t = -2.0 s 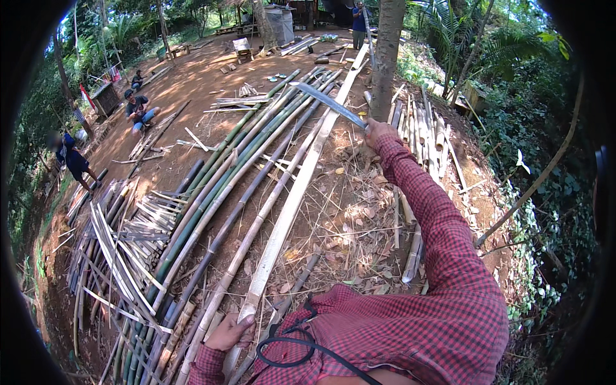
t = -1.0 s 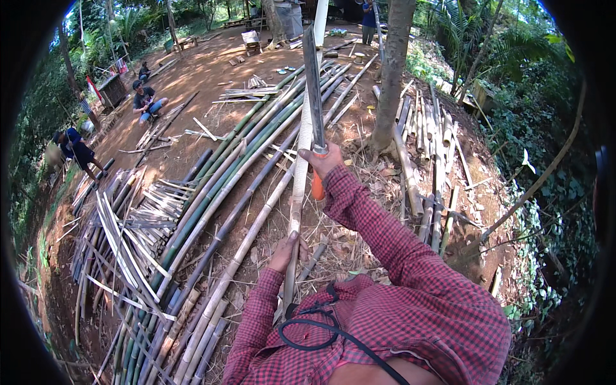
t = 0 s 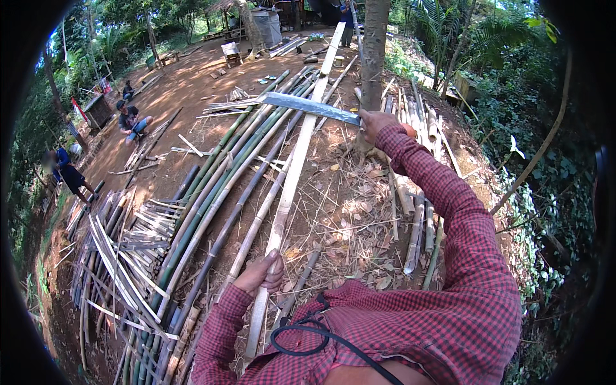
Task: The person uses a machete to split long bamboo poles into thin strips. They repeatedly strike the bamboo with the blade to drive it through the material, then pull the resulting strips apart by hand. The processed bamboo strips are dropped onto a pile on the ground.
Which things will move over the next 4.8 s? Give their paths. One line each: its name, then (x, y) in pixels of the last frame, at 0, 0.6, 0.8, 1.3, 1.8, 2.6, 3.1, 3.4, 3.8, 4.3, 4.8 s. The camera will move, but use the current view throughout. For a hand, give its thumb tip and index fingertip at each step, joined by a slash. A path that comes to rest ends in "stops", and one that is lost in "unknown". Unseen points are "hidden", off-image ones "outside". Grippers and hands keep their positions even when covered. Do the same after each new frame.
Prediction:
machete with orange handle: (333, 114) (342, 105) (347, 106) (318, 157) (341, 114) (342, 95) (362, 77) (353, 94) (358, 96) (270, 186) (273, 174)
long flat bamboo strip: (294, 178) (304, 172) (302, 181) (291, 187) (287, 188) (318, 181) (331, 179) (332, 179) (261, 177) (224, 149) (233, 156)
left hand: (276, 249)/(277, 270) (277, 262)/(277, 285) (277, 273)/(277, 295) (272, 280)/(273, 300) (267, 288)/(268, 310) (283, 327)/(281, 344) (301, 314)/(300, 330) (306, 310)/(306, 331) (266, 300)/(270, 317) (250, 250)/(245, 262) (264, 254)/(256, 264)
right hand: (365, 128)/(363, 117) (370, 130)/(368, 119) (374, 126)/(372, 114) (360, 145)/(355, 132) (366, 139)/(365, 126) (372, 108)/(371, 97) (380, 98)/(379, 90) (376, 104)/(374, 97) (365, 129)/(369, 128) (303, 180)/(299, 170) (298, 147)/(294, 142)

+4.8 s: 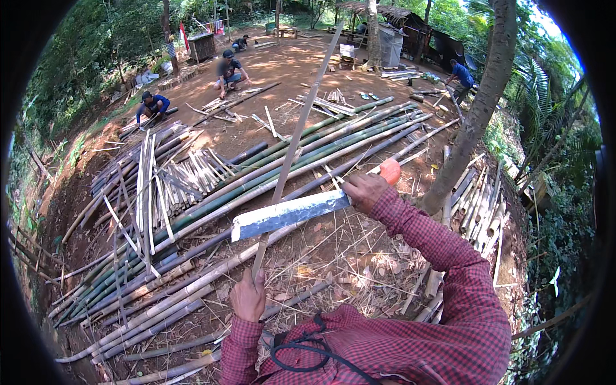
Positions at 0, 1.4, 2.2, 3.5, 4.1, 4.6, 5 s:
machete with orange handle: (316, 205) (339, 204) (354, 169) (338, 120) (343, 184) (311, 201) (299, 177)
long flat bamboo strip: (287, 166) (347, 176) (297, 179) (298, 174) (297, 195) (307, 199) (290, 200)
left hand: (262, 273)/(252, 275) (311, 275)/(300, 273) (275, 284)/(277, 290) (264, 330)/(255, 317) (269, 321)/(257, 314) (299, 283)/(286, 273) (291, 306)/(294, 313)
right hand: (354, 192)/(352, 185) (323, 233)/(326, 229) (333, 186)/(341, 190) (366, 142)/(367, 129) (331, 195)/(333, 202) (303, 219)/(302, 220) (292, 186)/(288, 193)

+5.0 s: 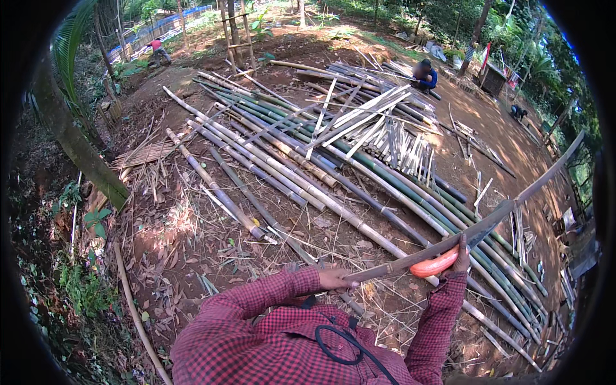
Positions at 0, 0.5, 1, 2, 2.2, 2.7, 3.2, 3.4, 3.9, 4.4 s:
machete with orange handle: (472, 239) (433, 226) (439, 216) (452, 219) (487, 204) (452, 246) (418, 226) (423, 246) (385, 286) (370, 321)
long flat bamboo strip: (452, 242) (415, 194) (439, 199) (457, 196) (455, 203) (432, 190) (386, 217) (383, 227) (331, 261) (306, 202)
left hand: (356, 285)/(347, 290) (361, 230)/(353, 234) (364, 235)/(353, 239) (343, 246)/(337, 245) (329, 256)/(321, 256) (322, 229)/(321, 226) (353, 223)/(364, 203) (277, 187)/(261, 165) (165, 200)/(180, 196) (217, 132)/(235, 129)
right hand: (463, 236)/(454, 238) (425, 264)/(436, 260) (436, 253)/(444, 246) (469, 249)/(476, 241) (488, 241)/(494, 234) (443, 239)/(441, 238) (413, 217)/(409, 210) (423, 231)/(418, 225) (398, 275)/(393, 270) (385, 300)/(382, 297)

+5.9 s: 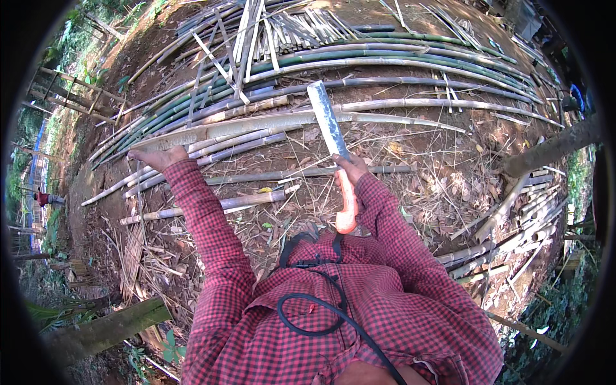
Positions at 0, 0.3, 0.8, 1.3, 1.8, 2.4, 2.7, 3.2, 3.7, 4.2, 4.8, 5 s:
machete with orange handle: (338, 152) (325, 155) (328, 139) (289, 146) (314, 150) (302, 147) (276, 145) (249, 155) (258, 151) (288, 158) (198, 135) (214, 139)
long flat bamboo strip: hidden (282, 122) (257, 115) (265, 119) (233, 129) (235, 122) (235, 125) (237, 121) (233, 125) (231, 131) (195, 133) (194, 144)
right hand: (334, 154)/(335, 159) (321, 158)/(320, 161) (317, 142)/(313, 152) (285, 145)/(287, 152) (304, 152)/(304, 158) (292, 147)/(291, 157) (267, 145)/(269, 151) (247, 159)/(251, 164) (244, 155)/(249, 157) (280, 161)/(284, 162) (210, 184)/(215, 159) (227, 187)/(238, 178)

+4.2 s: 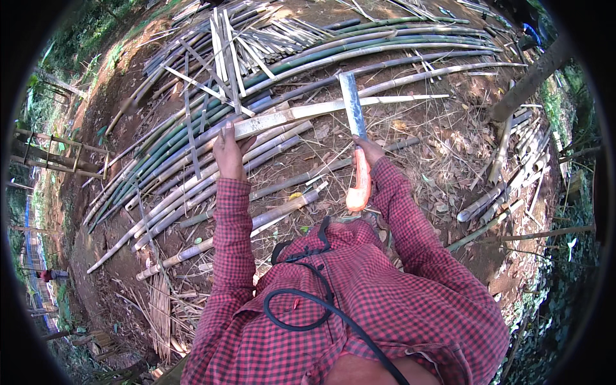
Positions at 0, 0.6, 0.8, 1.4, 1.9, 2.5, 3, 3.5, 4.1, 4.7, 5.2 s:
machete with orange handle: (358, 135) (327, 97) (336, 103) (377, 102) (402, 95) (433, 117) (415, 105) (444, 123) (394, 140) (367, 146) (357, 145)
long flat bamboo strip: (318, 109) (344, 86) (368, 88) (406, 91) (430, 79) (439, 69) (413, 69) (385, 75) (344, 120) (351, 118) (338, 121)
left hand: (228, 124)/(241, 119) (262, 101)/(256, 77) (282, 96)/(276, 73) (332, 70)/(319, 53) (365, 44)/(346, 29) (367, 25)/(347, 15) (303, 41)/(290, 34) (257, 67)/(254, 59) (226, 146)/(235, 144) (240, 144)/(244, 141) (235, 146)/(242, 148)
right hand: (353, 138)/(351, 141) (346, 148)/(353, 118) (360, 149)/(368, 137) (388, 148)/(396, 142) (412, 141)/(420, 134) (444, 141)/(447, 138) (437, 135)/(438, 130) (448, 147)/(447, 143) (392, 135)/(392, 142) (362, 143)/(363, 151) (348, 146)/(347, 158)

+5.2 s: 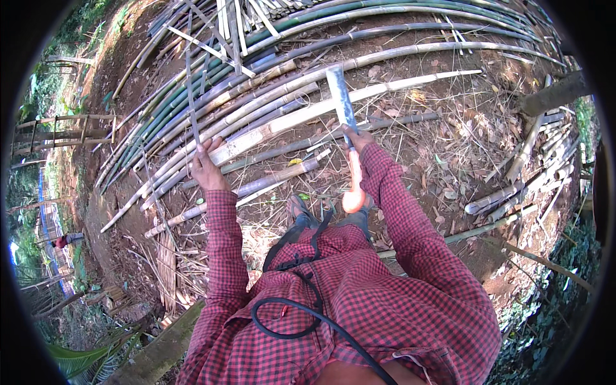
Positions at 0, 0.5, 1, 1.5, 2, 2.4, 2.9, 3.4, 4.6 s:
machete with orange handle: (349, 131) (291, 166) (289, 154) (287, 146) (285, 144) (274, 156) (289, 152) (277, 158) (300, 158)
long flat bamboo strip: (322, 107) (308, 105) (294, 109) (302, 107) (299, 108) (301, 114) (307, 111) (300, 112) (289, 130)
left hand: (197, 146)/(210, 142) (199, 145)/(218, 135) (204, 137)/(226, 127) (203, 137)/(223, 131) (210, 134)/(226, 128) (212, 131)/(228, 124) (204, 129)/(227, 120) (204, 132)/(235, 123) (231, 152)/(240, 148)
right hand: (337, 132)/(338, 143) (288, 160)/(297, 167) (280, 150)/(285, 161) (273, 146)/(277, 155) (277, 140)/(282, 150) (268, 152)/(274, 159) (277, 152)/(282, 160) (260, 163)/(267, 170) (290, 174)/(295, 169)

